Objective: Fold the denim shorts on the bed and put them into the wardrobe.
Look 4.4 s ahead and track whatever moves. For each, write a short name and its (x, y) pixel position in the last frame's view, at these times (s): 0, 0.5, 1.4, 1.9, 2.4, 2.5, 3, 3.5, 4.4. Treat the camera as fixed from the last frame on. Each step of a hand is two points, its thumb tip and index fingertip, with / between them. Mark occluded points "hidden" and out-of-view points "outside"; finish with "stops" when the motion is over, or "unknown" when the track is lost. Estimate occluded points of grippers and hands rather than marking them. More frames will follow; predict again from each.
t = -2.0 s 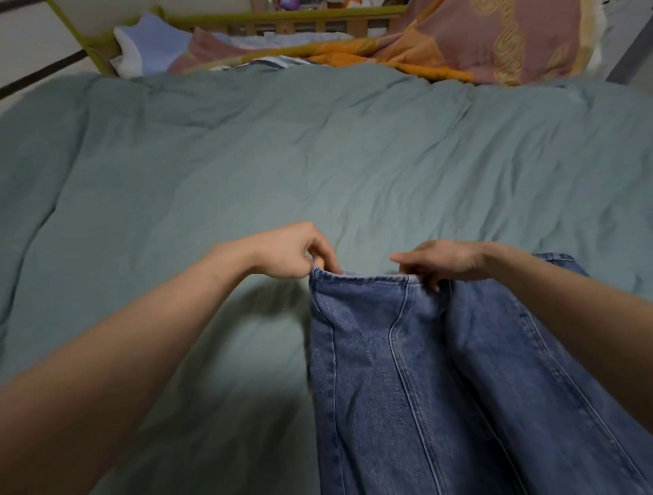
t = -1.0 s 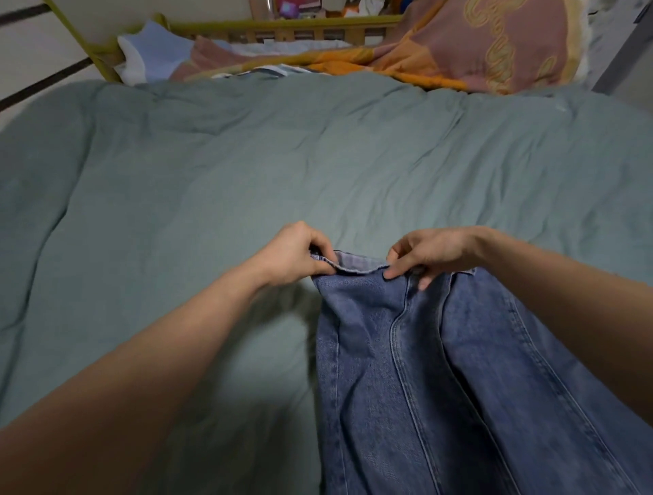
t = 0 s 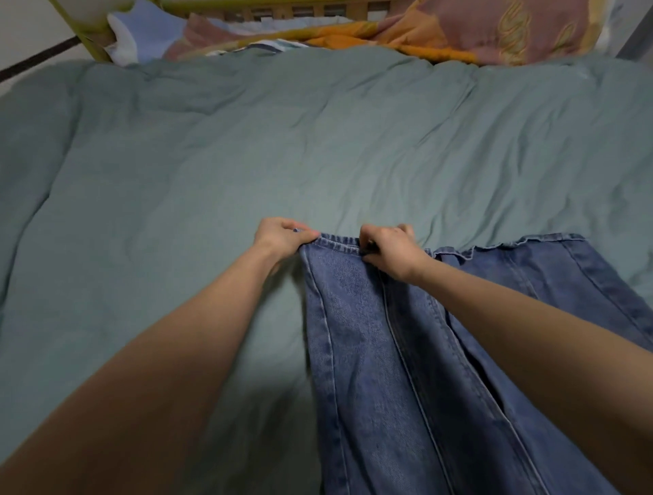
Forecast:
blue denim shorts: (480, 418) (473, 418) (487, 416) (472, 402) (475, 398) (477, 392) (468, 394) (486, 468) outside
left hand: (319, 236)/(311, 235) (313, 253)/(306, 250) (452, 260)/(456, 254) (442, 238)/(442, 252) (470, 275)/(464, 267) (469, 261)/(467, 264) (460, 241)/(453, 259) (464, 274)/(432, 248) outside
right hand: (366, 253)/(365, 244) (369, 242)/(378, 241) (567, 253)/(558, 242) (554, 252)/(552, 244) (570, 214)/(568, 218) (574, 210)/(588, 220) (564, 198)/(578, 197) (559, 291)/(579, 267) outside

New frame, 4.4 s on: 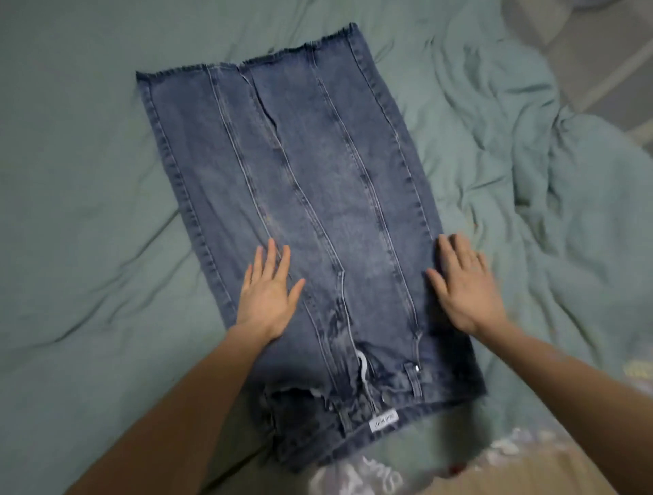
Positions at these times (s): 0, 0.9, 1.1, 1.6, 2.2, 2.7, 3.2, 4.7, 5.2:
blue denim shorts: (318, 240) (328, 280) (331, 280) (332, 282) (332, 282) (332, 282) (336, 299) outside outside
left hand: (303, 276)/(285, 244) (273, 404)/(284, 430) (342, 429)/(340, 400) (332, 440)/(315, 401) (333, 440)/(316, 392) (342, 438)/(340, 383) (308, 459)/(348, 402) outside outside/(361, 489)
right hand: (426, 267)/(441, 238) (376, 402)/(361, 378) (370, 440)/(352, 402) (374, 438)/(356, 390) (375, 444)/(353, 389) (395, 397)/(355, 386) (440, 399)/(403, 379) outside (548, 436)/(515, 410)

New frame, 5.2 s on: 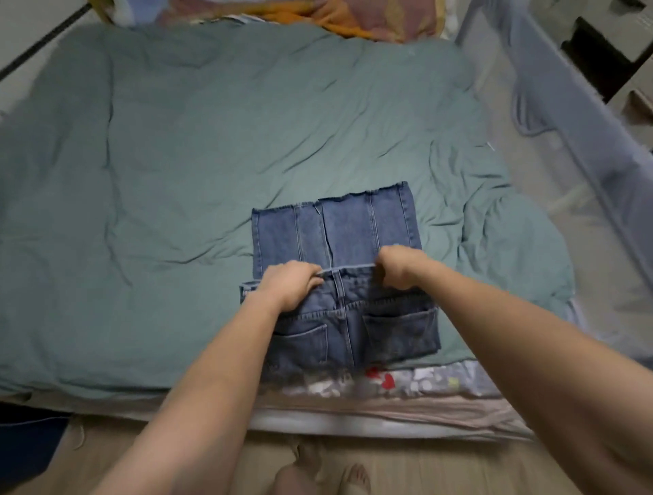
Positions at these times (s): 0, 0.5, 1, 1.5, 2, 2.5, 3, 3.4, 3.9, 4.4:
blue denim shorts: (342, 306) (334, 245) (335, 252) (337, 255) stops
left hand: (323, 274)/(318, 278) (314, 196)/(312, 201) (317, 205)/(315, 202) (321, 218)/(308, 206) (313, 292)/(299, 279) (270, 307)/(260, 313) (375, 299)/(367, 275) (375, 307)/(364, 284) (350, 291)/(343, 270) (260, 269)/(250, 259)
right hand: (387, 277)/(383, 275) (364, 193)/(361, 192) (353, 197)/(353, 195) (344, 213)/(350, 198) (328, 282)/(331, 265) (364, 298)/(374, 281) (419, 297)/(422, 294) (423, 296)/(426, 292) (399, 285)/(406, 277) (274, 298)/(284, 283)

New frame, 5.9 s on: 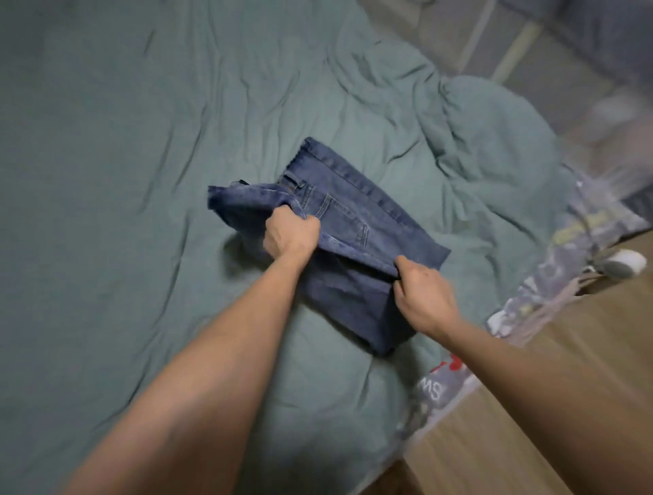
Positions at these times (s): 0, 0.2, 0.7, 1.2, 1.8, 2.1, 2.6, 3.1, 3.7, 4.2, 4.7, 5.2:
blue denim shorts: (342, 255) (356, 244) (355, 226) (348, 229) (395, 234) (400, 237) (391, 228) (349, 225) (348, 224) (341, 232) (344, 233) (345, 237)
left hand: (303, 219)/(296, 216) (344, 193)/(338, 193) (383, 199)/(381, 174) (365, 225)/(345, 195) (407, 273)/(399, 237) (439, 242)/(431, 213) (368, 190)/(363, 194) (285, 198)/(319, 219) (325, 215)/(311, 215) (322, 205)/(299, 226) (324, 209)/(309, 232) (329, 223)/(321, 239)
right hand: (397, 277)/(399, 276) (415, 245)/(422, 248) (419, 221)/(425, 233) (405, 275)/(433, 265) (470, 247)/(487, 261) (482, 251)/(499, 264) (435, 220)/(453, 206) (312, 216)/(337, 195) (349, 188)/(366, 182) (339, 183)/(352, 180) (373, 193)/(385, 212) (371, 189)/(375, 192)

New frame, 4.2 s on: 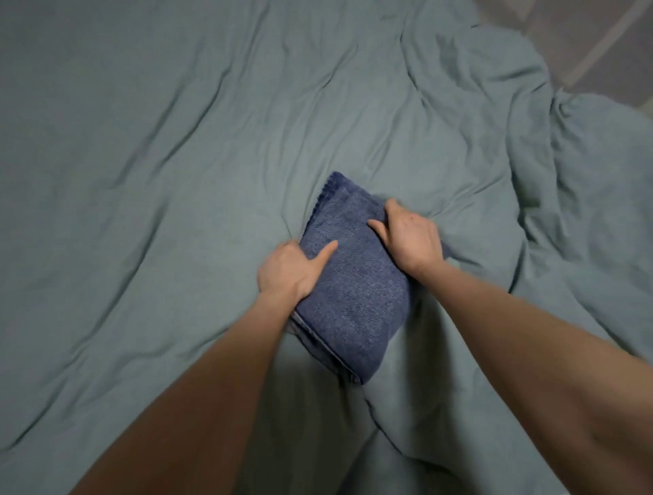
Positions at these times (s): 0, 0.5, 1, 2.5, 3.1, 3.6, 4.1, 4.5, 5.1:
blue denim shorts: (355, 278) (358, 284) (355, 296) (255, 376) (235, 481) hidden hidden hidden hidden
left hand: (334, 243)/(300, 259) (335, 251)/(311, 271) (333, 283)/(319, 292) (194, 350)/(204, 376) outside/(88, 447) unknown
right hand: (368, 216)/(389, 214) (413, 246)/(423, 272) (411, 243)/(417, 245) (304, 466)/(307, 395) outside/(353, 476) unknown

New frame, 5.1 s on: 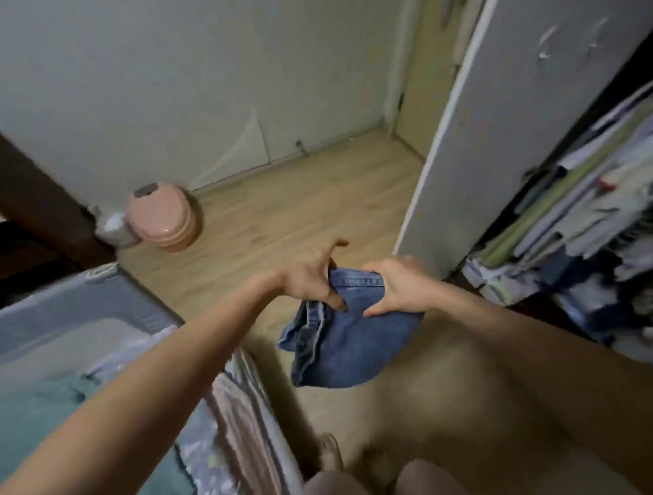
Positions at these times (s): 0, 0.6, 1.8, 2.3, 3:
blue denim shorts: (349, 332) (618, 313) outside outside outside
left hand: (344, 310)/(346, 250) (564, 300)/(604, 278) outside outside outside
right hand: (360, 314)/(364, 284) outside outside outside outside

